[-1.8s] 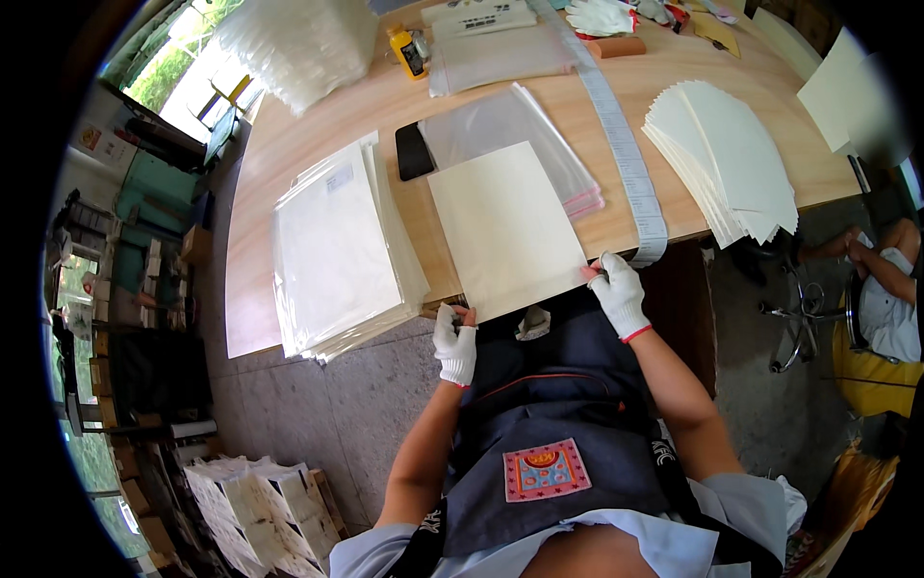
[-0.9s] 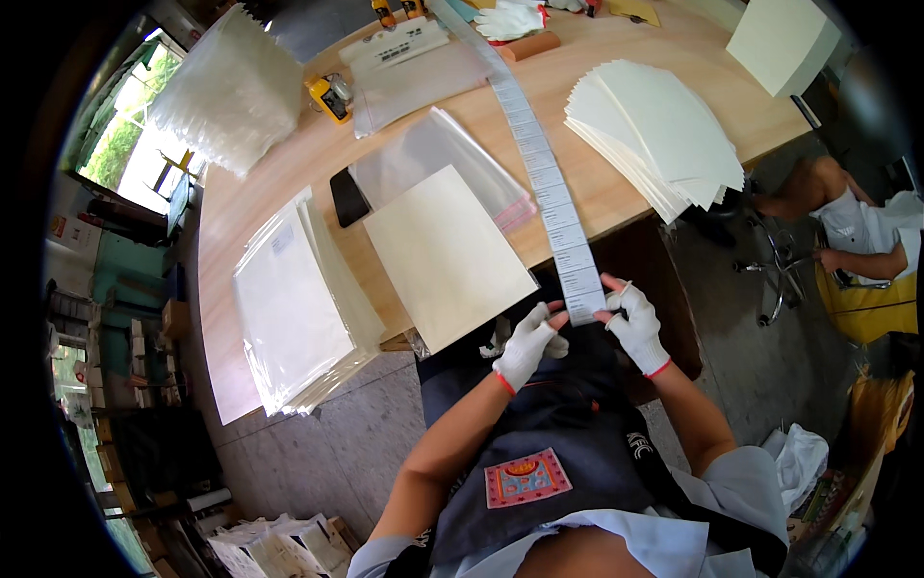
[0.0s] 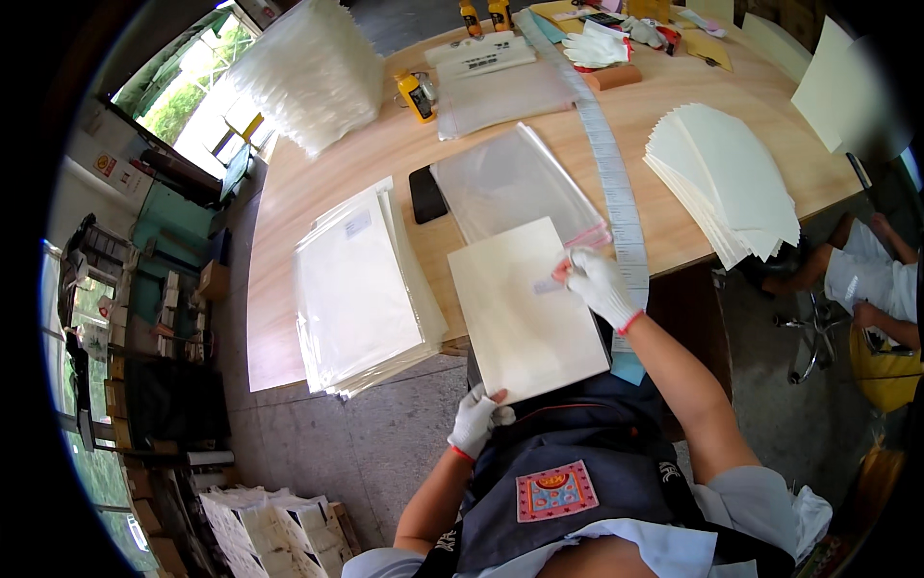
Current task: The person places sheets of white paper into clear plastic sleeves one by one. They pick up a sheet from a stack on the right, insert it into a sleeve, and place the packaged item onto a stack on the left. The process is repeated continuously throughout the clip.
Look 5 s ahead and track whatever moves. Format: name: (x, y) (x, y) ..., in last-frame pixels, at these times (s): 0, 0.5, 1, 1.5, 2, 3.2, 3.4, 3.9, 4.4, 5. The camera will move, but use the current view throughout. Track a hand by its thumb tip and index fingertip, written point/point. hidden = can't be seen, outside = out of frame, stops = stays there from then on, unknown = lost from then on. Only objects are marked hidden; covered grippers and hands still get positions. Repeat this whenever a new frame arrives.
white sheet in clear sleeve: (525, 311) (529, 319) (391, 285) (353, 292) stops
white paper sheet: hidden hidden hidden hidden (756, 180) (599, 274) (594, 279) (572, 279) (502, 269) (502, 269)
clear plastic sleeve: (513, 185) (513, 185) (513, 185) (513, 185) (513, 185) (511, 192) (512, 201) (506, 221) (504, 264) (500, 272)
small printed label: (547, 286) (537, 255) (398, 204) (354, 229) stops
left hand: (500, 393)/(502, 385) (504, 395)/(508, 390) (342, 375)/(348, 362) (328, 401)/(313, 392) (457, 378)/(458, 365) (472, 259)/(475, 247) (482, 277)/(486, 252) (520, 280)/(523, 273) (532, 351)/(539, 349) (504, 361)/(513, 362)
right hand: (563, 277)/(565, 275) (567, 260)/(581, 255) (475, 307)/(487, 318) (542, 265)/(538, 265) (742, 231)/(730, 230) (661, 321)/(651, 308) (648, 331)/(641, 324) (629, 328)/(620, 323) (587, 320)/(570, 314) (520, 368)/(522, 357)

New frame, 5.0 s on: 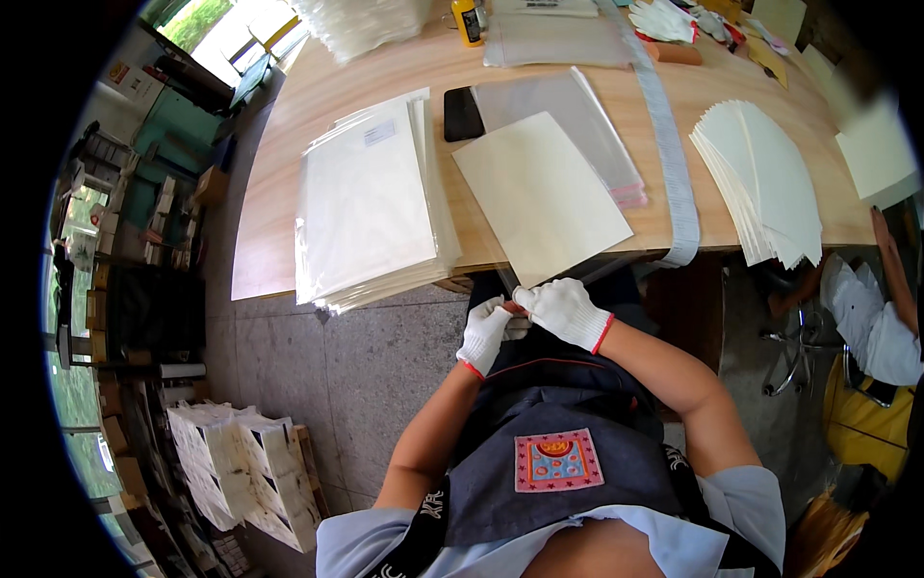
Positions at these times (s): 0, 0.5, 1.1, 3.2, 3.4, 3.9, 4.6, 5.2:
white paper sheet: (541, 197) (541, 197) (530, 212) (547, 271) (547, 271) (513, 243) (368, 200) (368, 200)
clear plastic sleeve: (539, 202) (538, 217) (525, 213) (546, 272) (546, 271) (514, 244) (368, 200) (368, 200)
small printed label: hidden hidden hidden (560, 207) (560, 206) (494, 173) (386, 128) (386, 128)
left hand: (510, 302)/(518, 305) (484, 317)/(480, 310) (485, 296)/(476, 299) (510, 351)/(510, 346) (509, 351)/(510, 346) (461, 322)/(462, 307) (313, 322)/(298, 313) (522, 286)/(529, 271)
right hand: (526, 311)/(530, 301) (691, 373)/(699, 372) (602, 261)/(617, 263) (576, 199)/(578, 196) (575, 194)/(585, 188) (584, 308)/(575, 306) (606, 214)/(606, 214) (767, 231)/(772, 224)

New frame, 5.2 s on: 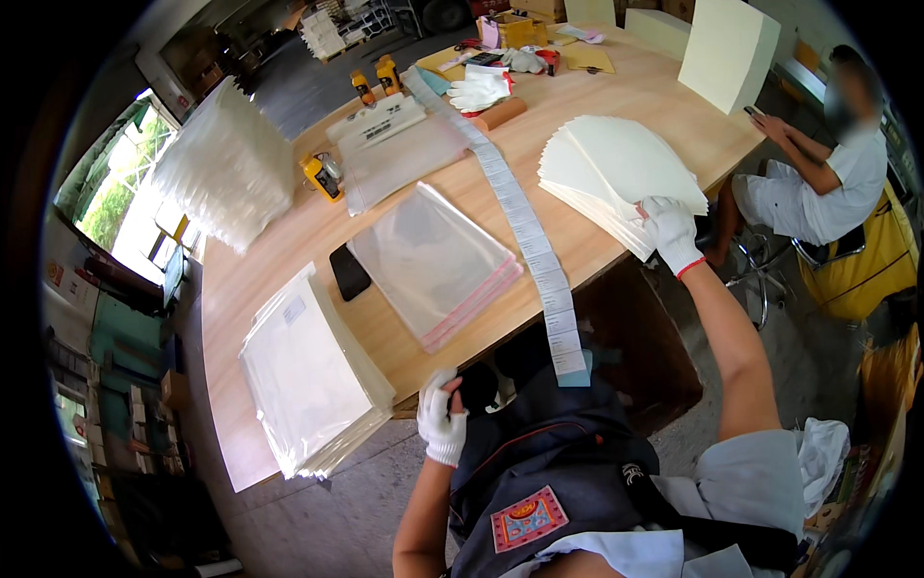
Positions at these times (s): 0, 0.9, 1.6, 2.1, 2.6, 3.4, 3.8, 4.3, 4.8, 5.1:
white paper sheet: (640, 168) (650, 182) (543, 351) (521, 332) (497, 331) (444, 309) (444, 309) (452, 313) (448, 319) (447, 321)
clear plastic sleeve: (432, 264) (433, 266) (430, 269) (429, 279) (451, 285) (448, 308) (452, 314) (456, 316) (449, 319) (447, 321)
left hand: (456, 395)/(454, 380) (439, 337)/(439, 318) (423, 336)/(424, 326) (446, 347)/(423, 333) (500, 376)/(504, 369) (459, 399)/(468, 401) (446, 409)/(457, 409) (457, 406)/(450, 407) (431, 401)/(426, 405) (488, 398)/(494, 392)
right hand: (645, 219)/(647, 210) (690, 220)/(689, 222) (627, 329)/(613, 332) (592, 362)/(583, 358) (559, 365)/(553, 362) (473, 398)/(477, 390) (580, 318)/(578, 318) (580, 356)/(578, 340) (550, 321)/(560, 318) (593, 348)/(595, 322)

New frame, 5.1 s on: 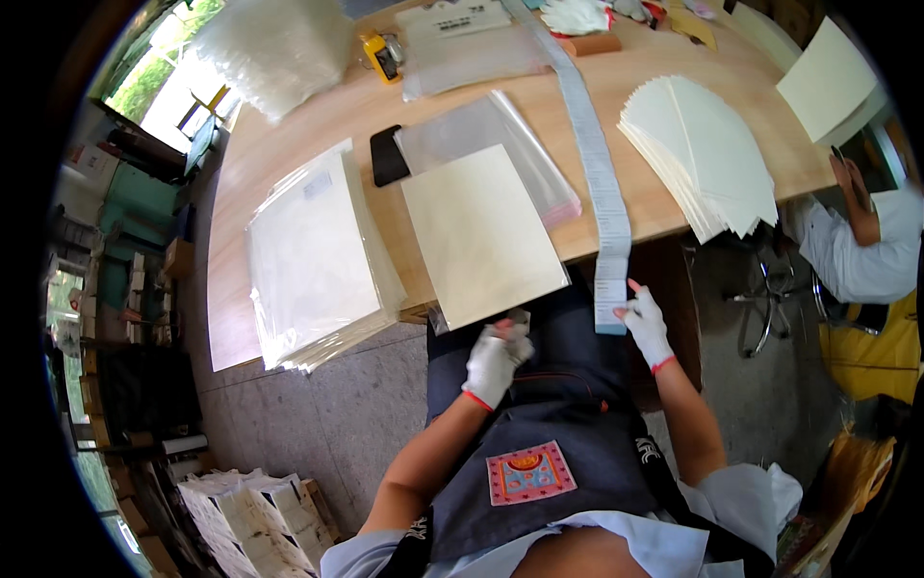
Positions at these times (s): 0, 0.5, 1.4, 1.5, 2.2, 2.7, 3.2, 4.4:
white paper sheet: (481, 234) (481, 234) (484, 248) (481, 263) (485, 270) (485, 270) (493, 276) (309, 260)
clear plastic sleeve: (481, 234) (481, 234) (484, 248) (481, 263) (485, 270) (485, 270) (493, 276) (309, 260)
long strip of labels: (592, 144) (589, 131) (551, 113) (550, 115) (562, 124) (574, 104) stops
small printed label: hidden hidden hidden hidden hidden (534, 222) (508, 211) (313, 189)
left hand: (500, 328)/(507, 323) (606, 313)/(605, 316) (455, 333)/(453, 321) (457, 346)/(456, 336) (506, 358)/(498, 323) (570, 352)/(582, 320) (461, 345)/(439, 328) (267, 365)/(254, 351)
right hand: (620, 310)/(630, 284) (632, 330)/(638, 316) (554, 350)/(557, 345) (544, 345)/(550, 337) (574, 342)/(582, 331) (548, 213)/(545, 213) (514, 198)/(521, 193) (452, 247)/(454, 253)

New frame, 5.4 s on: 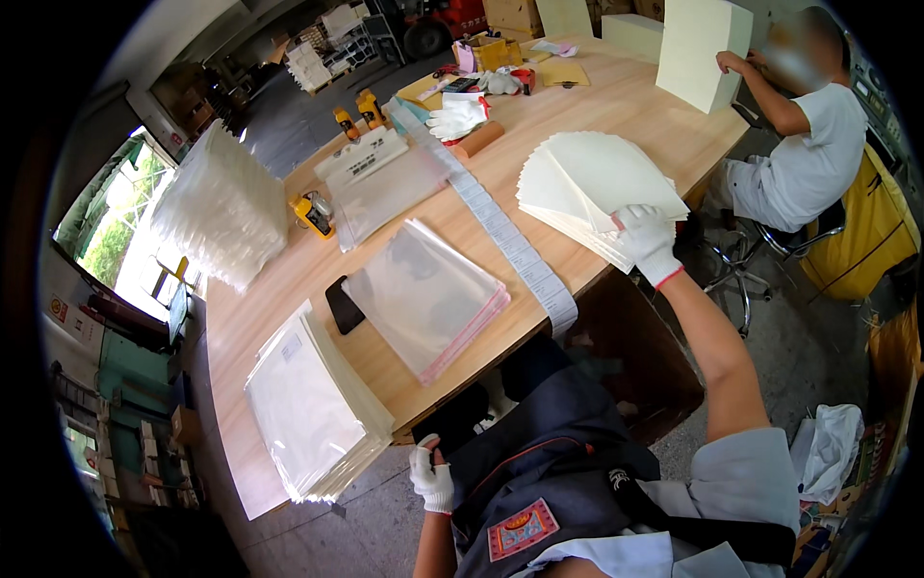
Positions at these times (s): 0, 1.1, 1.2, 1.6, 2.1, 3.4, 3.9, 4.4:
white paper sheet: (621, 179) (596, 229) (552, 309) (514, 336) (486, 354) (436, 337) (436, 337) (447, 342)
clear plastic sleeve: (424, 298) (422, 296) (418, 299) (413, 296) (420, 310) (444, 331) (458, 337) (452, 339)
left hand: (436, 452)/(436, 443) (420, 358)/(419, 346) (418, 359)/(417, 346) (409, 359)/(407, 347) (440, 357)/(445, 341) (460, 418)/(467, 419) (450, 435)/(449, 432) (452, 418)/(441, 424)
right hand: (618, 227)/(621, 222) (666, 255)/(658, 248) (641, 291)/(626, 286) (596, 342)/(582, 336) (566, 363)/(557, 368) (471, 419)/(473, 411) (669, 366)/(675, 358) (534, 353)/(541, 346)

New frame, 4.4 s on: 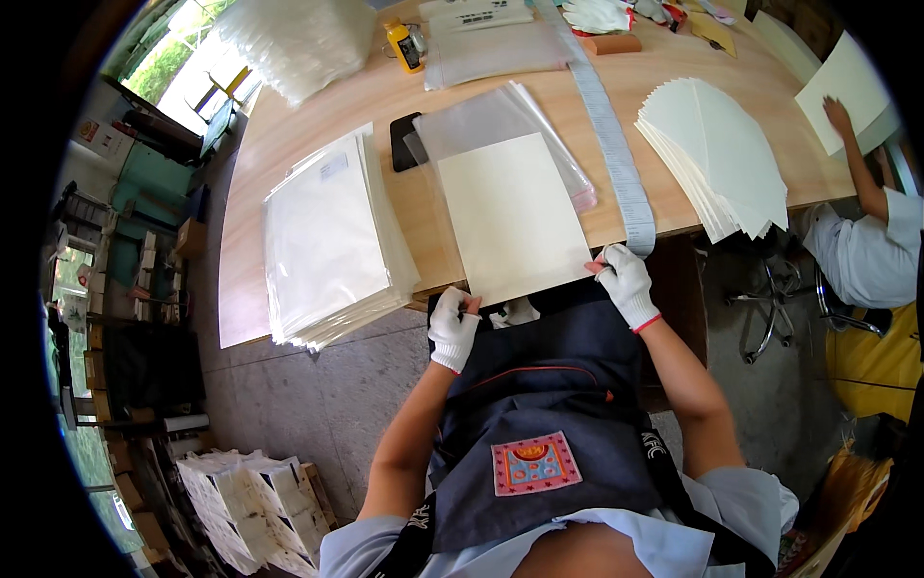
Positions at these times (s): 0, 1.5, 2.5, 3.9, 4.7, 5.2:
white paper sheet: (515, 218) (511, 219) (505, 225) (323, 230) (326, 240) (326, 240)
white paper sheet: hidden hidden hidden hidden (743, 153) (738, 181)
clear plastic sleeve: (515, 218) (511, 219) (505, 225) (323, 230) (326, 240) (326, 240)
long strip of labels: (605, 124) (603, 130) (599, 105) stops
small printed label: hidden (627, 302) (577, 273) (328, 153) (327, 174) (327, 174)
left hand: (478, 300)/(465, 303) (610, 285)/(615, 287) (467, 311)/(471, 316) (271, 326)/(267, 309) (412, 344)/(405, 329) (462, 318)/(464, 302)
right hand: (591, 270)/(601, 267) (648, 303)/(652, 284) (598, 262)/(597, 262) (385, 249)/(403, 256) (716, 194)/(721, 186) (739, 256)/(742, 266)

